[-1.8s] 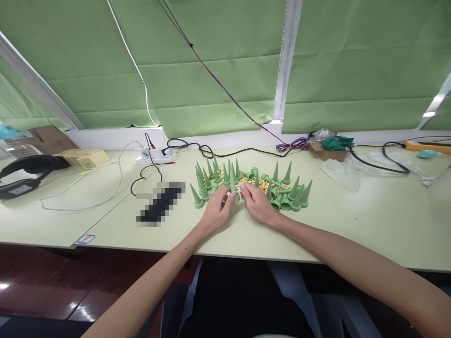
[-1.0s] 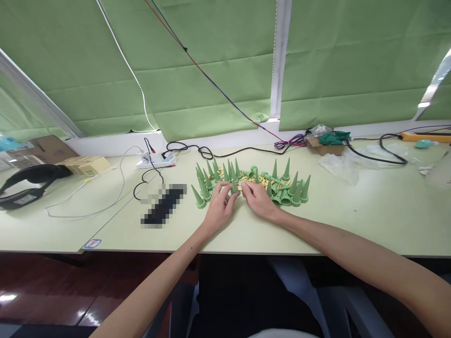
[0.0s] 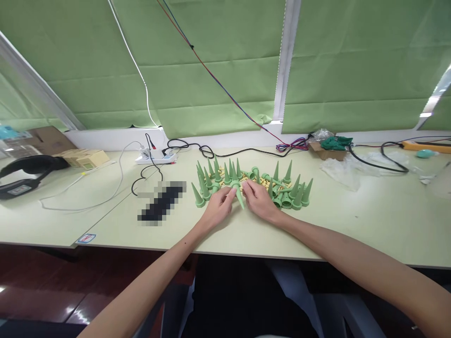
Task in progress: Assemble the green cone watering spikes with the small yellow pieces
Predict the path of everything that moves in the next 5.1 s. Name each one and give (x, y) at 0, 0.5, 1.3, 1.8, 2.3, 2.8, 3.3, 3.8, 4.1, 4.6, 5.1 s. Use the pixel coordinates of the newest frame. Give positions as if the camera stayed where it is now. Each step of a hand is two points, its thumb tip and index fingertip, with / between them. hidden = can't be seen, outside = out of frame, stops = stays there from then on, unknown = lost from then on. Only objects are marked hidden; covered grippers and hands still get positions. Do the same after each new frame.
green cone watering spike: (240, 195) (239, 197) (237, 191) (231, 193) (235, 186) (238, 184) (235, 192) (238, 193) (237, 187) (232, 192) (235, 189)
left hand: (236, 189)/(234, 203) (239, 195)/(232, 200) (238, 196)/(239, 185) (227, 186)/(228, 207) (238, 195)/(235, 199) (232, 189)/(233, 192) (233, 188)/(234, 207) (241, 197)/(237, 197) (234, 190)/(233, 192) (226, 185)/(234, 205) (233, 192)/(239, 189)

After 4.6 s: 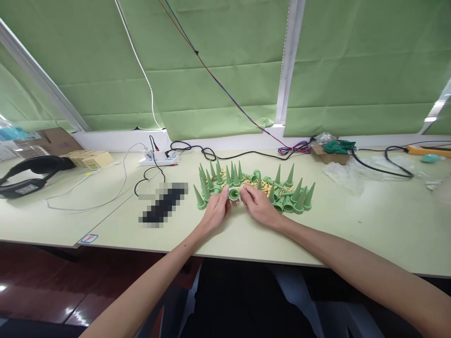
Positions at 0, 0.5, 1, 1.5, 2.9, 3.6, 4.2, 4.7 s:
small yellow valve piece: hidden hidden hidden (239, 193) (235, 204) stops
left hand: (228, 187)/(236, 207) (235, 194)/(241, 192) (239, 200)/(241, 194) (232, 190)/(238, 196) (234, 191)/(240, 196) (235, 191)/(240, 199) (236, 192)/(241, 201) (236, 191)/(239, 203)
right hand: (241, 190)/(245, 202) (242, 189)/(249, 202) (244, 187)/(252, 204) (237, 195)/(250, 204) (235, 209)/(239, 214) stops

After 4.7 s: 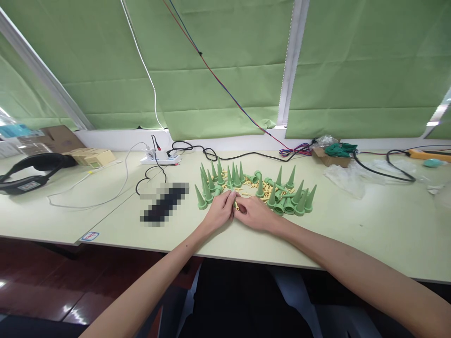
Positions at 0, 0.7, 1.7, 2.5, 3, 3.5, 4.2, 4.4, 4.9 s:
green cone watering spike: (235, 195) (223, 194) stops
left hand: (237, 192)/(240, 204) (230, 189)/(228, 198) (232, 192)/(228, 192) (233, 192)/(231, 194) stops
right hand: (236, 210)/(242, 214) (245, 202)/(240, 195) (240, 201)/(243, 184) (242, 201)/(243, 187) (256, 200)/(246, 188) (258, 199)/(246, 194) (256, 198)/(245, 193) (248, 194)/(240, 190) (238, 196)/(233, 191)

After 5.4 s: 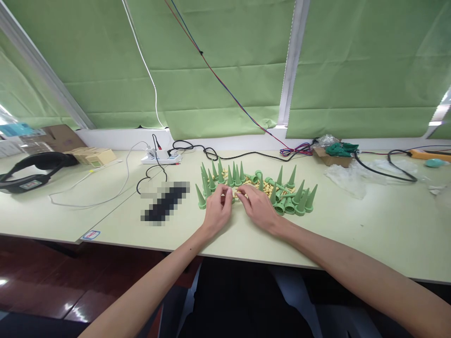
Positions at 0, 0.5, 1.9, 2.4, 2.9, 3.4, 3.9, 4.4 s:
left hand: (231, 190)/(230, 195) (234, 193)/(230, 189) (230, 189)/(229, 192) (232, 190)/(231, 192) (238, 196)/(236, 195) (239, 199)/(237, 195) stops
right hand: (239, 194)/(236, 194) (243, 191)/(241, 191) (244, 192)/(240, 192) (241, 193)/(238, 193) (242, 192)/(240, 195) (243, 190)/(241, 195) (241, 191)/(244, 200) (241, 189)/(247, 204)

